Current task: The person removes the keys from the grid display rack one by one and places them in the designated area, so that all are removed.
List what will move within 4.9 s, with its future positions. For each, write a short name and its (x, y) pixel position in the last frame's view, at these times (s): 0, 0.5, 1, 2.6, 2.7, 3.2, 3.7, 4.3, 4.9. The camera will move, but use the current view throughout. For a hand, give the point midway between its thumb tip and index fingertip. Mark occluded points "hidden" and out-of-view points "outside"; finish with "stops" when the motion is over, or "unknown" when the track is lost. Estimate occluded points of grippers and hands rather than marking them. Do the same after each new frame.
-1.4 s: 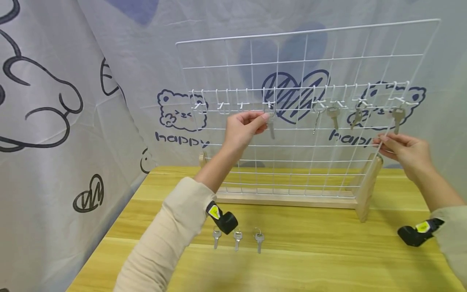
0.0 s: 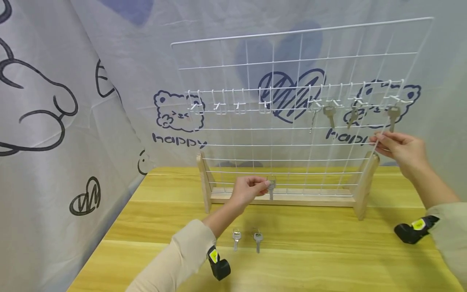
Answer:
silver key with ring: (271, 187) (276, 211) (277, 229) (276, 240) stops
left hand: (266, 181) (269, 203) (271, 222) (270, 232) (270, 233) (270, 235) (270, 232) (252, 176) (212, 140)

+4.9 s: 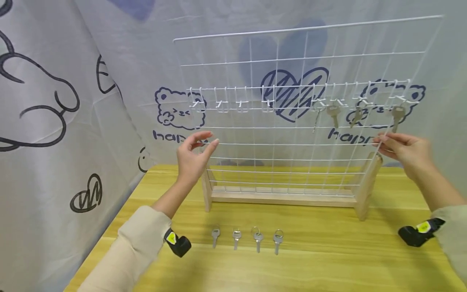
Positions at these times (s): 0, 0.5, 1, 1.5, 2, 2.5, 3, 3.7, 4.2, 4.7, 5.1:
left hand: (214, 138) (194, 123) (203, 124) stops
right hand: (371, 136) (370, 135) (371, 137) (371, 140) (361, 145) (329, 122) (316, 116) (312, 113) (310, 115) (316, 115) (322, 115)

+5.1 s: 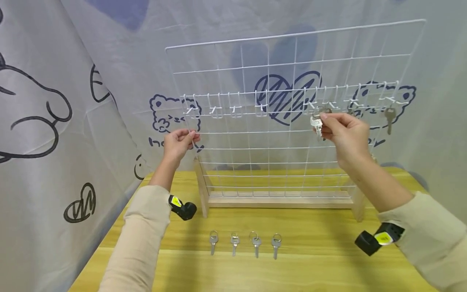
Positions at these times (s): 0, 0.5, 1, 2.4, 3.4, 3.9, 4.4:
silver key with ring: (317, 124) (309, 170) (302, 212) (296, 245) stops
right hand: (314, 118) (306, 163) (299, 205) (294, 236) stops

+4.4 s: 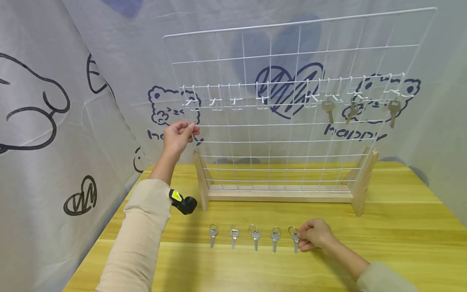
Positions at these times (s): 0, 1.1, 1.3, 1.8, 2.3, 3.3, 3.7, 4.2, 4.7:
right hand: (294, 231) (294, 232) (294, 233) (303, 199) (324, 135) (323, 106) (321, 106) (323, 105) (332, 107)

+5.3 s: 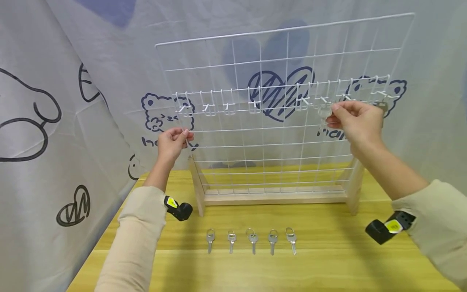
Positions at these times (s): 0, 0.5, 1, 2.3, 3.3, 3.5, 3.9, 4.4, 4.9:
silver key with ring: (325, 116) (325, 121) (317, 162) (309, 227) (308, 240) stops
right hand: (325, 109) (324, 115) (317, 156) (307, 217) (307, 230) (306, 229) (304, 229) (307, 226) (314, 186)

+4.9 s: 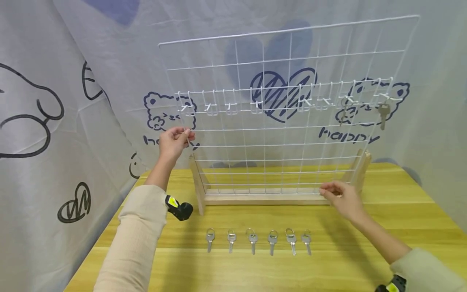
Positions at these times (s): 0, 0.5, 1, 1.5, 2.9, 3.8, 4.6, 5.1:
silver key with ring: (342, 116) (342, 116) (342, 116) (344, 116) (347, 118) (350, 119) (345, 139) (326, 183)
right hand: (315, 187) (331, 145) (345, 118) (339, 112) (342, 110) (350, 112) (339, 136) (322, 176)

